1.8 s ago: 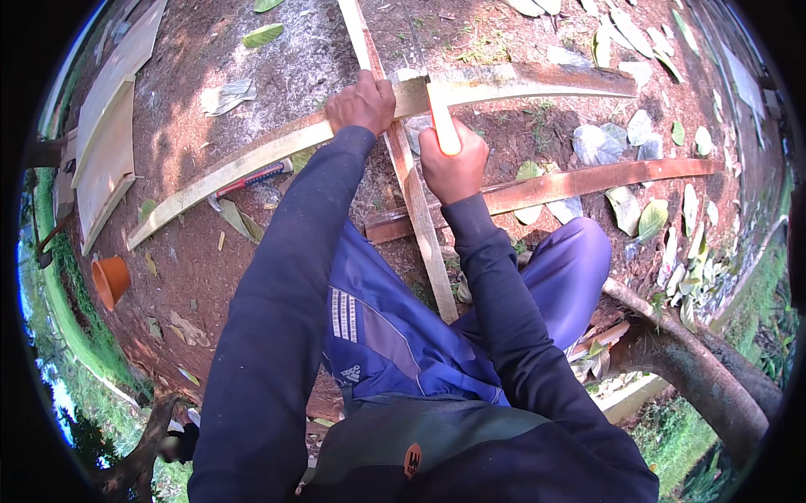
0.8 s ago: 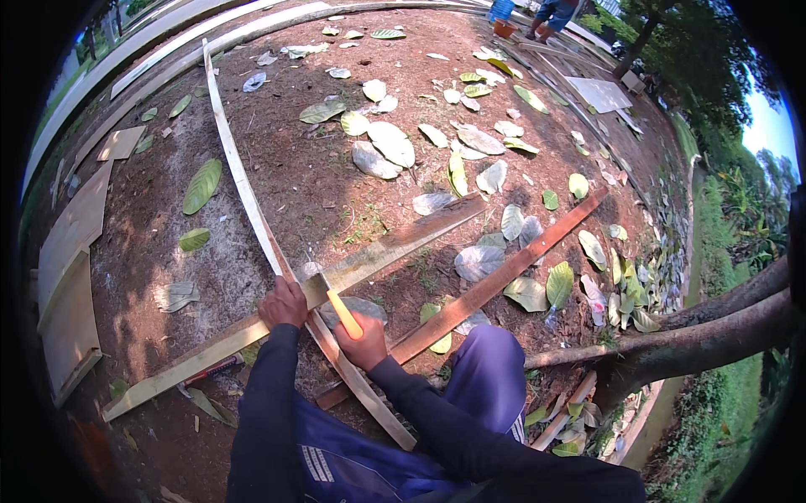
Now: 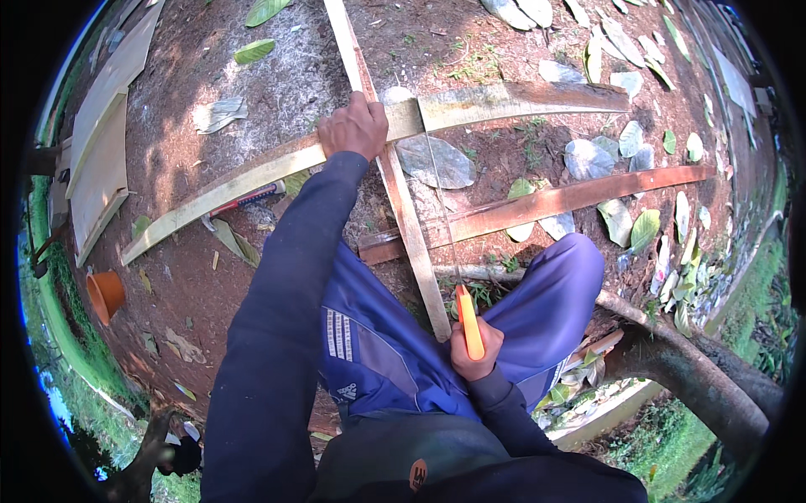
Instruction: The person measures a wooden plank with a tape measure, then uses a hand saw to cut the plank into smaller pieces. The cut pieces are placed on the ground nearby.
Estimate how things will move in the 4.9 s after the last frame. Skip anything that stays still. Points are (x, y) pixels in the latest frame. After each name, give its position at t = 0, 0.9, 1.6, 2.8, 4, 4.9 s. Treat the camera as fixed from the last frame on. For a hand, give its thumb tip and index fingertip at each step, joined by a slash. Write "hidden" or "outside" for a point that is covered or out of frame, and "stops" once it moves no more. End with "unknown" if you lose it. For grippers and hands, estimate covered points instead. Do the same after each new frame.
hand saw with orange handle: (461, 288) (448, 215) (458, 251) (425, 104) (444, 166) (436, 123)
right hand: (458, 313)/(460, 312) (441, 255)/(443, 254) (450, 290)/(457, 296) (418, 146)/(427, 157) (442, 208)/(446, 214) (432, 168)/(436, 177)

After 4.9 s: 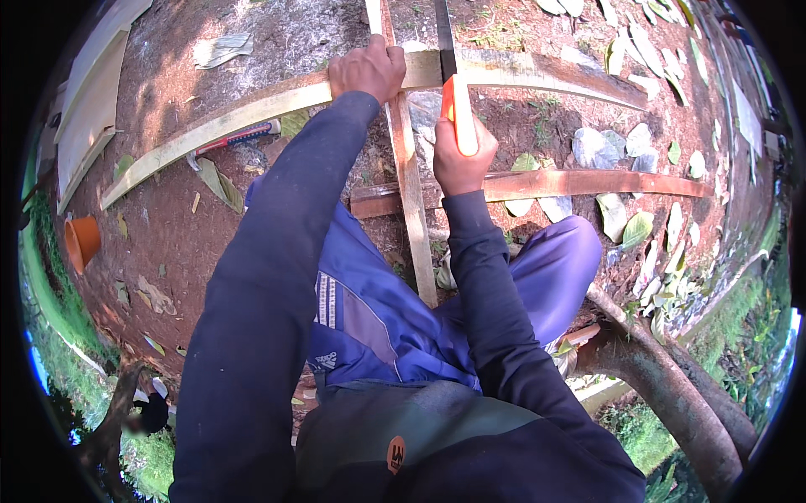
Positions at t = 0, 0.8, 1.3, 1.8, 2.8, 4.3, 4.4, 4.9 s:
hand saw with orange handle: (453, 80) (465, 165) (473, 232) (467, 225) (461, 233) (457, 247) (454, 135) (461, 137)
left hand: (388, 45)/(375, 54) (395, 49)/(379, 58) (393, 50)/(377, 59) (389, 51)/(373, 57) (382, 51)/(369, 58) (384, 60)/(371, 70) (388, 51)/(374, 60) (388, 52)/(377, 60)
right hand: (442, 126)/(444, 136) (457, 204)/(456, 199) (463, 274)/(465, 269) (458, 265)/(461, 260) (452, 275)/(455, 268) (450, 286)/(453, 283) (442, 184)/(448, 192) (449, 184)/(451, 187)

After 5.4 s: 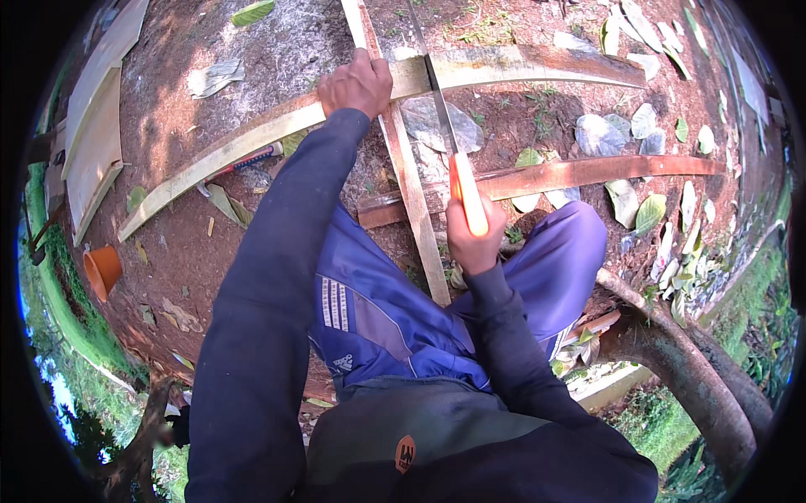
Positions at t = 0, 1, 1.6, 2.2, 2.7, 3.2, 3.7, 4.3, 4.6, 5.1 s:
hand saw with orange handle: (457, 156) (467, 217) (433, 99) (427, 69) (428, 57) (438, 74) (437, 74) (445, 103) (451, 184) (446, 171)
right hand: (452, 201)/(455, 204) (462, 255)/(464, 257) (433, 145)/(438, 156) (422, 120)/(428, 129) (423, 94)/(428, 107) (436, 122)/(444, 134) (432, 123)/(436, 129) (439, 148)/(446, 157) (447, 221)/(447, 216) (444, 211)/(446, 206)

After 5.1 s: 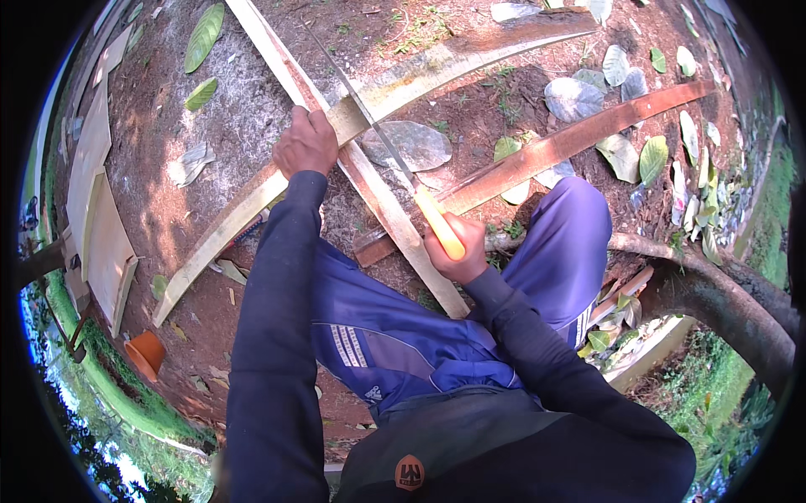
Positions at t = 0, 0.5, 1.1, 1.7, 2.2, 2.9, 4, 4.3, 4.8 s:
hand saw with orange handle: (421, 192) (392, 151) (364, 107) (392, 147) (399, 162) (456, 267) (405, 152) (459, 258) (453, 249)
right hand: (430, 232)/(430, 227) (400, 196)/(406, 192) (377, 152)/(387, 160) (399, 195)/(411, 198) (413, 198)/(416, 197) (454, 290)/(453, 275) (416, 204)/(423, 210) (461, 283)/(463, 280) (453, 268)/(452, 261)

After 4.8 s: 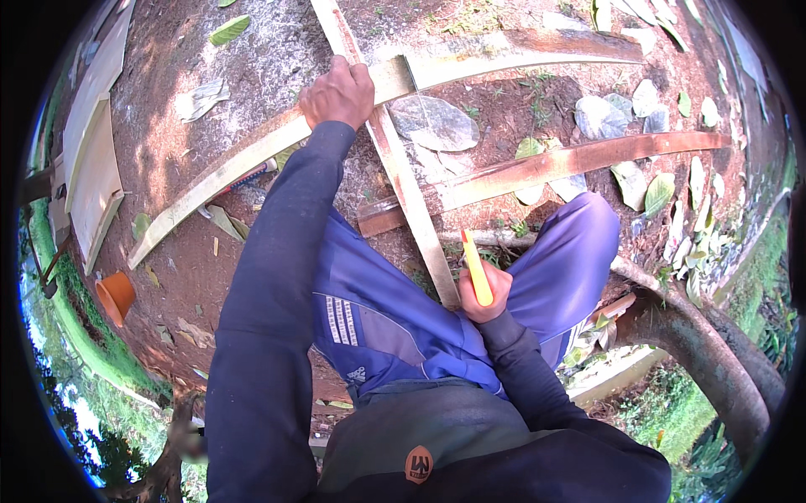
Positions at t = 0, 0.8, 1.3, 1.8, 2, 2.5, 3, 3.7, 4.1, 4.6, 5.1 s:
hand saw with orange handle: (466, 235) (426, 67) (426, 75) (423, 73) (475, 258) (473, 265) (467, 259) (419, 65) (440, 133) (432, 100) (442, 140)
right hand: (462, 255)/(463, 247) (426, 133)/(436, 144) (421, 143)/(431, 156) (421, 143)/(430, 153) (469, 283)/(470, 276) (468, 287)/(468, 276) (461, 284)/(462, 259) (426, 141)/(433, 148) (440, 186)/(443, 182) (432, 162)/(439, 163) (445, 197)/(446, 199)

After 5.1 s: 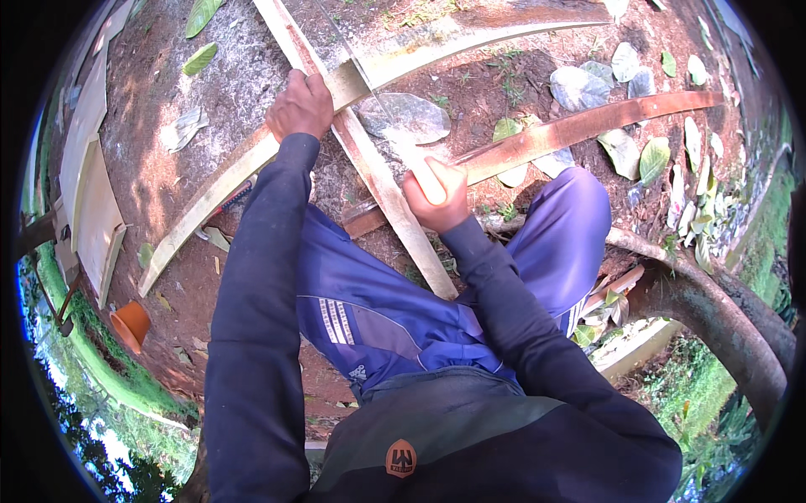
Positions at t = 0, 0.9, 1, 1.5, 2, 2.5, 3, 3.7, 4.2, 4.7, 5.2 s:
hand saw with orange handle: (402, 137) (418, 175) (360, 68) (400, 126) (391, 110) (401, 123) (394, 119) (425, 185) (439, 210) (451, 224) (454, 232)
right hand: (414, 193)/(416, 195) (416, 198)/(417, 192) (384, 135)/(393, 143) (409, 189)/(421, 196) (403, 168)/(414, 175) (421, 172)/(424, 176) (407, 170)/(417, 177) (431, 224)/(433, 220) (440, 241)/(443, 240) (450, 250)/(451, 248) (450, 248)/(451, 242)

